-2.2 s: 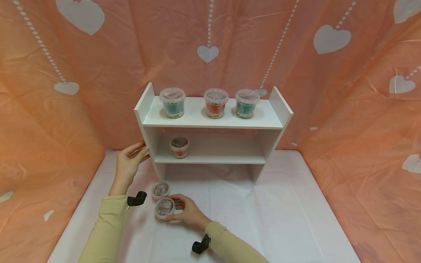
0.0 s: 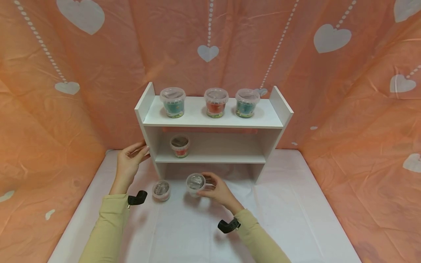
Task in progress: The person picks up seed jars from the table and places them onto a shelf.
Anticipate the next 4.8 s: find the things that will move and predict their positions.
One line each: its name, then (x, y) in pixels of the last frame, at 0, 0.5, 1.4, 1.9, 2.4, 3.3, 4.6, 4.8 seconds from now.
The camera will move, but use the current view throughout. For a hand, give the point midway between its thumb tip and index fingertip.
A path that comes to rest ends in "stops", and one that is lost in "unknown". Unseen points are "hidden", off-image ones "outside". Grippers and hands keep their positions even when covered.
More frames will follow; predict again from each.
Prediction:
clear lidded seed jar with teal pot: (195, 184) (200, 181) (205, 172) (210, 164) (212, 154) (212, 147) stops
right hand: (196, 185) (201, 182) (206, 172) (211, 164) (213, 154) (213, 145) stops

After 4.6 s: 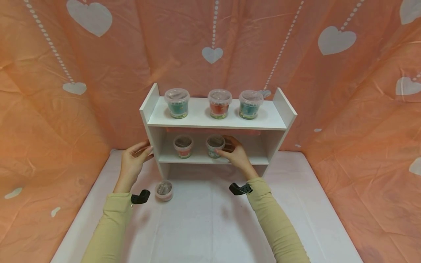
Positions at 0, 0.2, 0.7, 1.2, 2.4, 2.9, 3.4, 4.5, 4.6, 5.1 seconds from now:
right hand: (216, 143) (216, 143) (217, 143) (223, 146) (207, 166) (198, 169) (186, 176) (174, 188) (174, 189) (171, 191)

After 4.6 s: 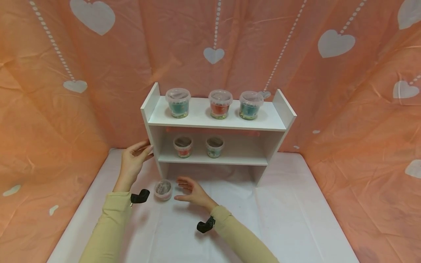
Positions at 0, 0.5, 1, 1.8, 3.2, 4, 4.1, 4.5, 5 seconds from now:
clear lidded seed jar with red pot: (163, 190) (163, 190) (163, 190) (164, 190) (171, 191) (184, 188) (187, 187) (193, 184) (201, 182)
right hand: (174, 188) (171, 190) (169, 189) (164, 190) (170, 190) (184, 188) (186, 188) (194, 184) (202, 182)

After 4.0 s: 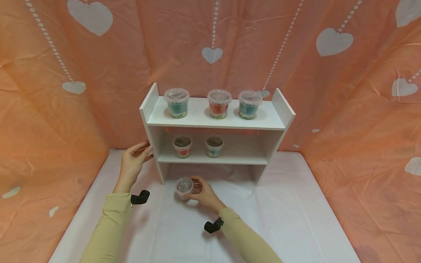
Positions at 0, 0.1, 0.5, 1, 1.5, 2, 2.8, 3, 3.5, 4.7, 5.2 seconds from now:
clear lidded seed jar with red pot: (184, 188) (186, 187) (193, 184) (200, 182) (209, 181) (217, 179) (235, 163) (238, 158) (240, 149) stops
right hand: (184, 188) (186, 188) (193, 184) (202, 182) (209, 181) (218, 179) (236, 163) (239, 157) (242, 147) (240, 142) (240, 142)

